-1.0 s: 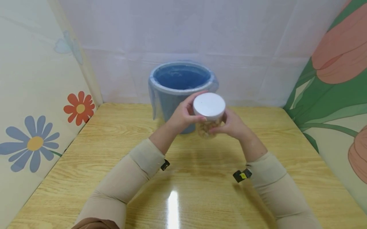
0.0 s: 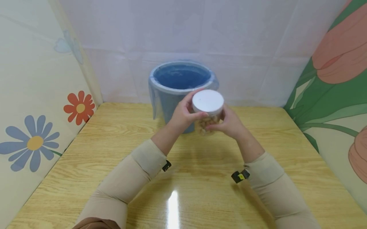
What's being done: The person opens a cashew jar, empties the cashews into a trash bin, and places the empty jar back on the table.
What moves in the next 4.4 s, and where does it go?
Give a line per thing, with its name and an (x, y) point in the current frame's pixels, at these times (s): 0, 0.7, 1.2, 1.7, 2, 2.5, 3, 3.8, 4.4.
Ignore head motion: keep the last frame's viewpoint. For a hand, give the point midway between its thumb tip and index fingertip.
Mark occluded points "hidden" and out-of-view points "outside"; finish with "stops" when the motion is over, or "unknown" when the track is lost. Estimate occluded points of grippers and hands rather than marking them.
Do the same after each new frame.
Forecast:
clear plastic cashew jar: (208, 121) (208, 120) (208, 120) (209, 119) (212, 117) (216, 111) (222, 107) (228, 103) (230, 102)
round white jar lid: (208, 101) (207, 101) (206, 99) (204, 99) (200, 97) (190, 101) (187, 113) (181, 123) (181, 130)
left hand: (200, 100) (198, 100) (196, 99) (194, 97) (190, 96) (180, 99) (177, 112) (172, 123) (173, 129)
right hand: (202, 114) (202, 114) (201, 113) (200, 115) (202, 114) (208, 112) (216, 108) (221, 103) (223, 102)

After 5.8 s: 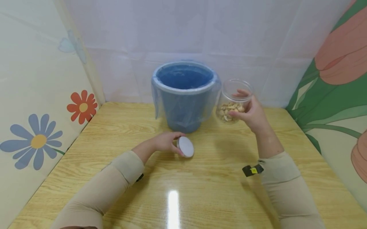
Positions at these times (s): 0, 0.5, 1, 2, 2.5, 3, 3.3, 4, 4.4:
round white jar lid: (185, 146) (185, 149) (186, 154) stops
left hand: (179, 145) (177, 148) (177, 153) (178, 153) (176, 131) (165, 103) (156, 89) (149, 81) (148, 79)

